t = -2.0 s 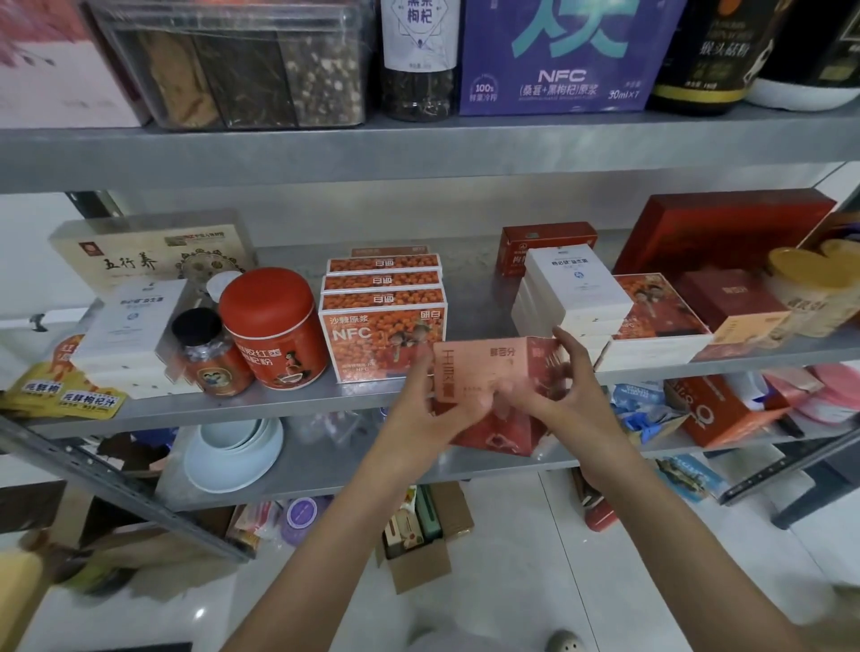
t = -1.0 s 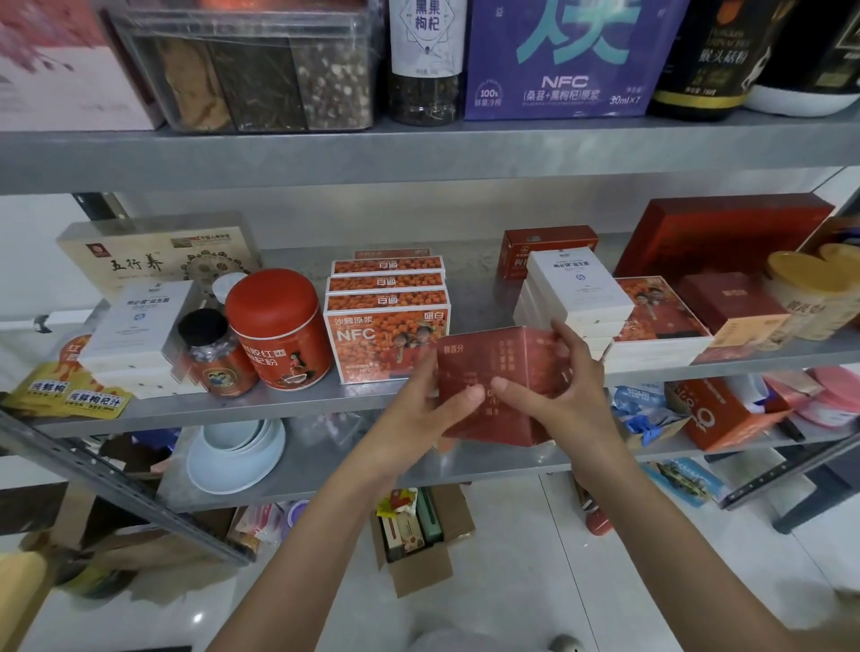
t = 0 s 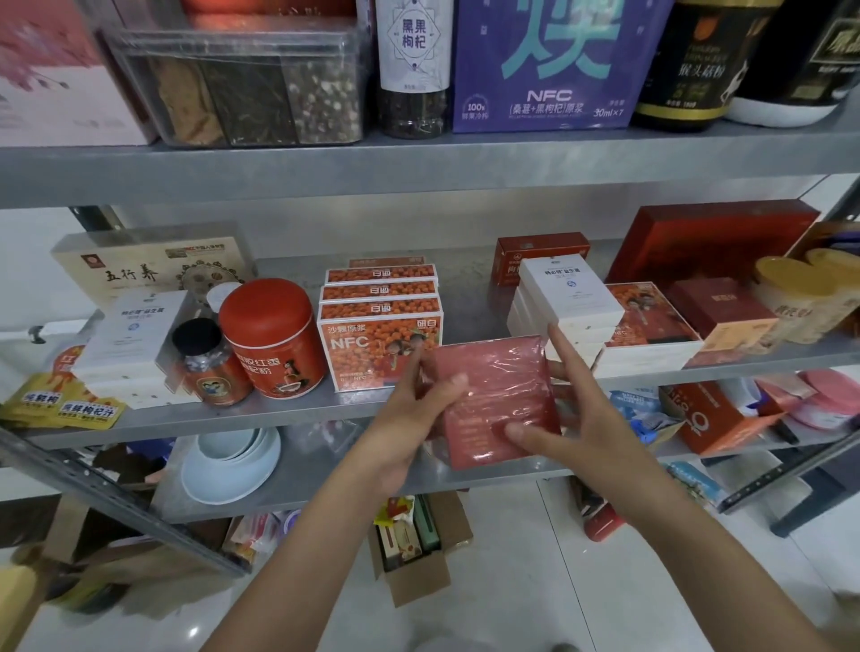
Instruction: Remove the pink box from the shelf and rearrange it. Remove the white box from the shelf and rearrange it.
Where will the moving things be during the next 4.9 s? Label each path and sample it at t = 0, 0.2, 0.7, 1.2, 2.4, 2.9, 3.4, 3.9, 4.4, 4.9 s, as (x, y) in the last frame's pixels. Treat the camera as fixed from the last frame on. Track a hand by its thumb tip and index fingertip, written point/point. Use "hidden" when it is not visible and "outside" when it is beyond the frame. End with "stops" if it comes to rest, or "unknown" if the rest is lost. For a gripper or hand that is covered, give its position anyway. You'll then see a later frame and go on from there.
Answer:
pink and dark red box: (494, 401) (496, 407) (505, 409) (517, 442) (477, 329) (475, 339) (477, 331) stops
slim white box: (571, 292) (571, 292) (571, 292) (571, 292) (571, 292) (571, 292) (567, 288) (634, 281) (673, 300) (673, 305)
left hand: (477, 374)/(443, 343) (469, 376)/(471, 368) (483, 378)/(464, 367) (506, 428)/(483, 389) (397, 344)/(377, 274) (408, 342)/(373, 284) (532, 354)/(496, 303) (626, 293)/(610, 293) (701, 310)/(617, 281) (615, 306)/(610, 279)
right hand: (502, 432)/(546, 323) (517, 418)/(512, 359) (507, 427)/(539, 342) (532, 437)/(527, 377) (496, 358)/(485, 287) (484, 352)/(477, 292) (588, 291)/(597, 304) (662, 305)/(659, 319) (659, 350)/(686, 318) (653, 340)/(668, 316)

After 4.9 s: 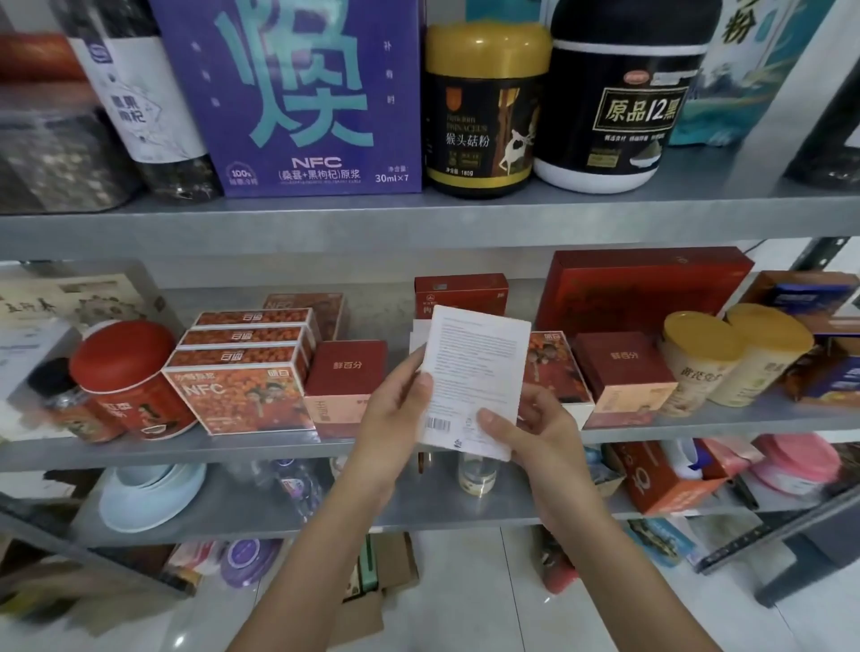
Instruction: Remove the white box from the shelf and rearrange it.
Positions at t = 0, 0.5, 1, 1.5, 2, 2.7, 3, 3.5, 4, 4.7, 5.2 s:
slim white box: (473, 382) (429, 389) (422, 342) (380, 336) (366, 343) (358, 364) stops
slim white box: hidden hidden (439, 401) (439, 401) (439, 401) (439, 401) (455, 358) (444, 363) (441, 383) (416, 391) (412, 446)
left hand: (434, 375)/(438, 344) (435, 418)/(430, 377) (370, 399)/(360, 345) (346, 430)/(357, 368) (345, 427)/(354, 368) (352, 424)/(357, 359) (369, 411)/(383, 353) (404, 360)/(403, 350) (462, 398)/(408, 339) (391, 397)/(377, 362) (407, 453)/(410, 428)
right hand: (473, 414)/(498, 386) (458, 422)/(473, 341) (444, 325)/(475, 315) (419, 310)/(430, 272) (396, 321)/(411, 289) (374, 344)/(400, 312) (466, 364)/(492, 367) (469, 380)/(475, 381) (445, 440)/(467, 405) (429, 433)/(463, 403) (431, 452)/(444, 367)

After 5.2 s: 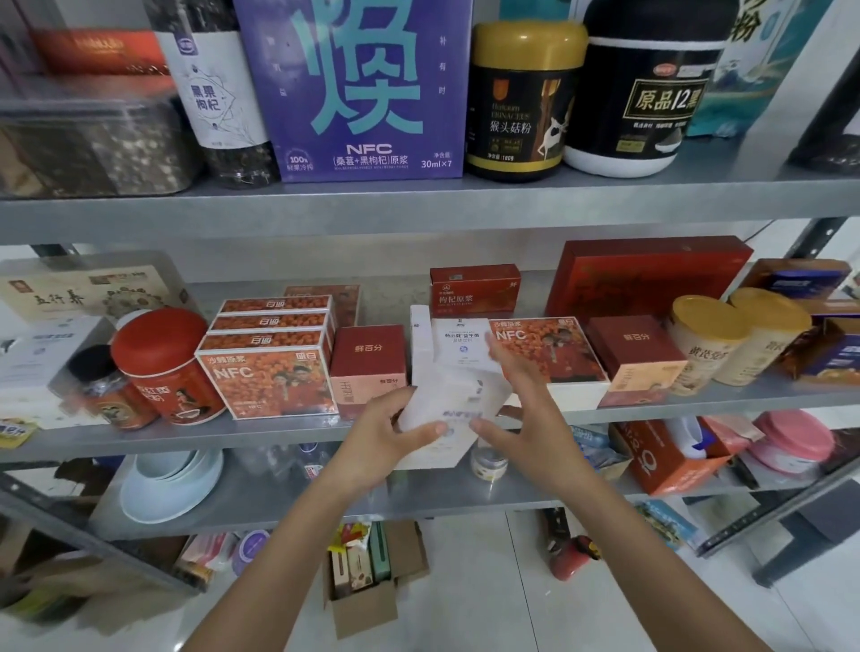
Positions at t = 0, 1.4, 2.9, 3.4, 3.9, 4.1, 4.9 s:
slim white box: (451, 415) (414, 326) (431, 344) stops
slim white box: (462, 344) (462, 344) (468, 362) (471, 347) (496, 350) (482, 343) (499, 365)
left hand: (446, 423)/(448, 400) (348, 405)/(366, 348) (378, 414)/(369, 352) (453, 364)/(438, 336) (521, 360)/(473, 321) (469, 346)/(471, 327) (472, 370)/(477, 346)
right hand: (468, 422)/(480, 342) (426, 304)/(435, 276) (479, 393)/(496, 353) (488, 409)/(507, 351) (498, 407)/(521, 381) (482, 399)/(497, 362) (490, 454)/(512, 383)

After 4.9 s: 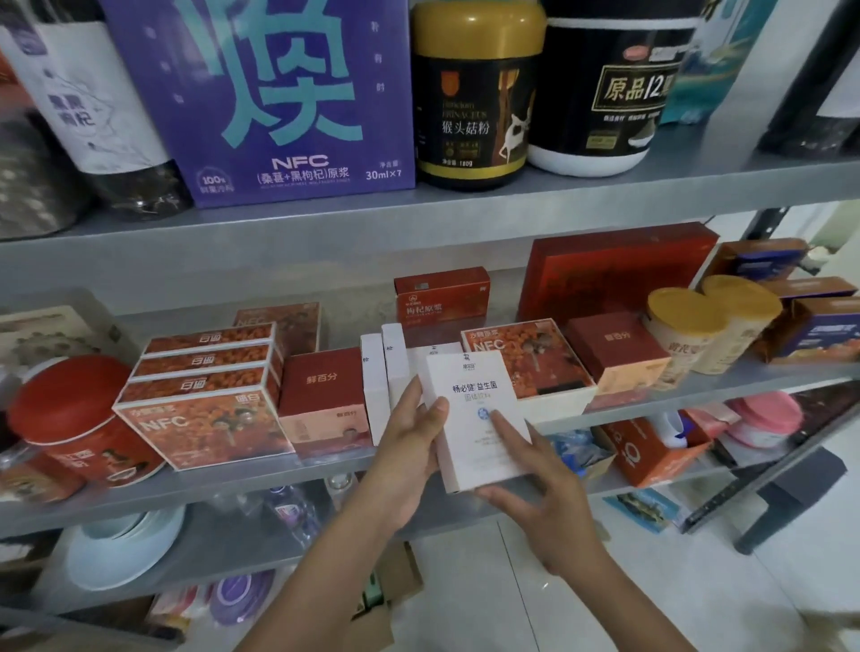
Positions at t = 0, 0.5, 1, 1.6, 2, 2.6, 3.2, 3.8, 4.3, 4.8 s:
slim white box: (477, 418) (558, 353) (578, 348) (639, 316) stops
slim white box: (433, 355) (433, 355) (455, 390) (489, 376) (509, 368) (545, 370) (579, 354) (565, 366) (579, 330) (584, 337)
left hand: (447, 398)/(450, 369) (475, 431)/(462, 380) (457, 468)/(463, 407) (450, 410)/(430, 392) (536, 428)/(442, 368) (489, 401)/(492, 398) (559, 395)/(541, 372) (533, 378)/(509, 356) (486, 366)/(496, 356) (408, 400)/(414, 343)
right hand: (476, 493)/(492, 410) (532, 396)/(536, 346) (534, 389)/(536, 346) (507, 363)/(517, 322) (504, 359)/(519, 314) (536, 348)/(548, 315) (539, 343)/(546, 323) (533, 409)/(543, 369) (530, 393)/(563, 333) (471, 417)/(487, 346)

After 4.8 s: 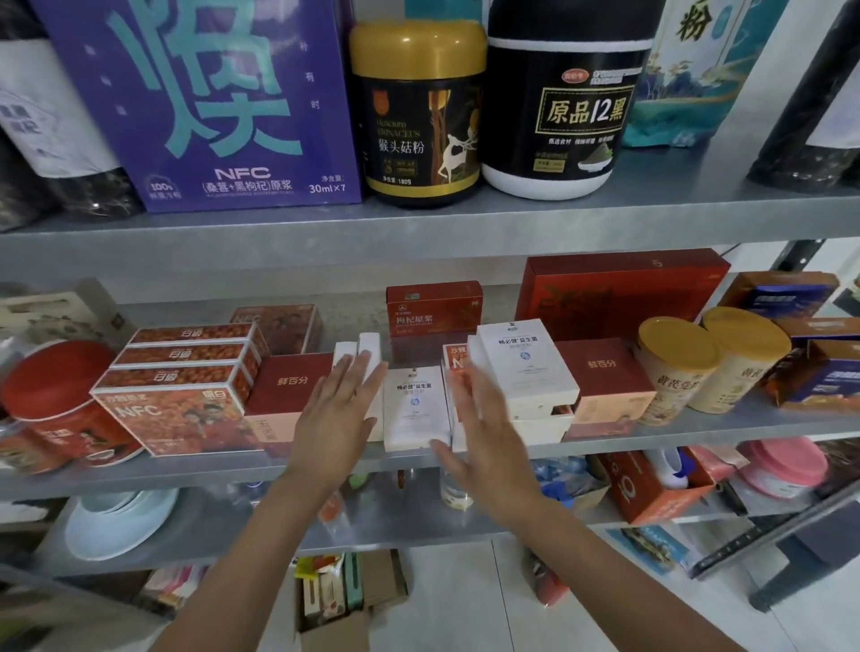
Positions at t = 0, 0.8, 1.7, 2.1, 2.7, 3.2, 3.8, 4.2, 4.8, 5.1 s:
slim white box: (494, 390) (494, 390) hidden hidden hidden hidden hidden hidden (531, 421) (532, 425)
slim white box: (525, 363) (525, 363) (525, 363) (525, 363) (525, 363) (525, 363) (525, 363) (531, 383) (538, 405) (533, 410)
slim white box: (415, 406) (409, 434) (444, 377) (443, 355) (443, 372) (438, 383) (432, 381) (531, 342) (535, 355) (526, 358)
left hand: (372, 412)/(383, 355) (359, 418)/(388, 372) (405, 346)/(405, 338) (405, 313)/(409, 295) (416, 364)/(396, 312) (422, 350)/(426, 334) (419, 328)/(405, 308) (454, 307)/(472, 328) (512, 353)/(503, 373) (515, 349)/(509, 367)
right hand: (427, 436)/(449, 365) (425, 520)/(412, 452) (465, 412)/(496, 382) (455, 406)/(477, 371) (495, 395)/(474, 391) (454, 429)/(428, 426) (453, 424)/(521, 337) (561, 354)/(563, 324) (526, 344)/(539, 366) (514, 353)/(517, 363)

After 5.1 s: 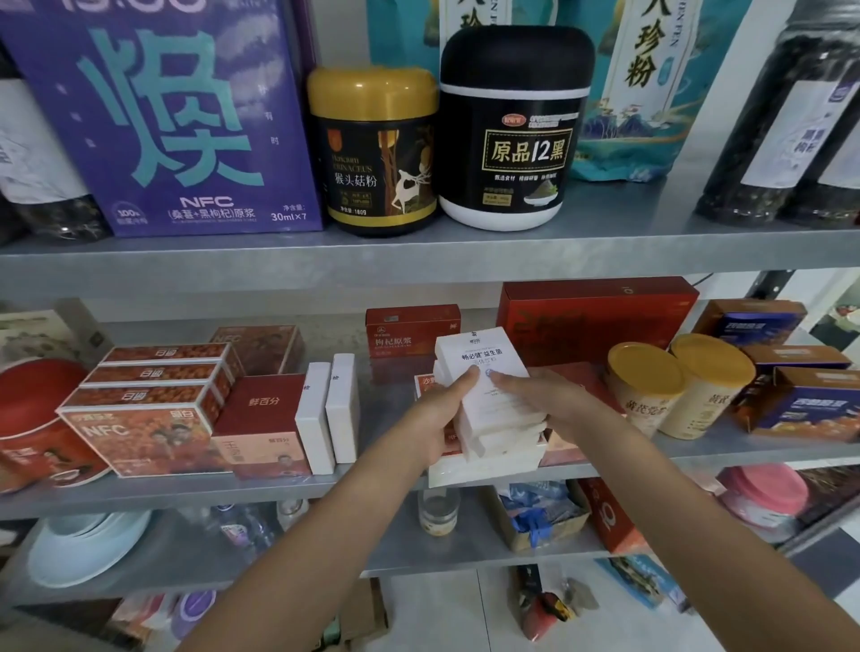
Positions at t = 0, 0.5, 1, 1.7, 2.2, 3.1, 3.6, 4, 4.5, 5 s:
slim white box: (314, 417) (314, 417) (314, 417) (301, 412) (306, 416) (315, 421) (420, 406) (459, 417) (355, 399) (359, 389)
slim white box: (343, 406) (343, 406) (343, 406) (304, 400) (314, 400) (327, 393) (430, 363) (465, 364) (402, 403) (348, 435)
slim white box: (497, 448) (470, 339) (463, 328) (403, 377) (403, 382) (405, 364) (475, 321) (483, 323) hidden hidden
slim white box: (496, 433) (472, 355) (441, 345) (350, 380) (353, 388) (359, 371) (451, 333) (475, 337) hidden hidden
slim white box: (488, 380) (472, 404) (426, 389) (360, 387) (371, 397) (374, 386) (458, 351) (474, 350) hidden hidden
left hand: (484, 371)/(480, 389) (471, 441)/(449, 367) (390, 390)/(372, 306) (299, 410)/(334, 345) (313, 416)/(355, 347) (314, 422)/(359, 349) (429, 422)/(432, 349) (464, 418)/(446, 356) (362, 370)/(359, 388) (356, 358)/(325, 336)
right hand: (483, 376)/(487, 385) (471, 431)/(490, 355) (427, 396)/(480, 334) (329, 407)/(418, 397) (341, 416)/(418, 382) (340, 431)/(397, 364) (452, 378)/(496, 312) (522, 331)/(468, 337) (400, 338)/(364, 372) (403, 361)/(367, 387)

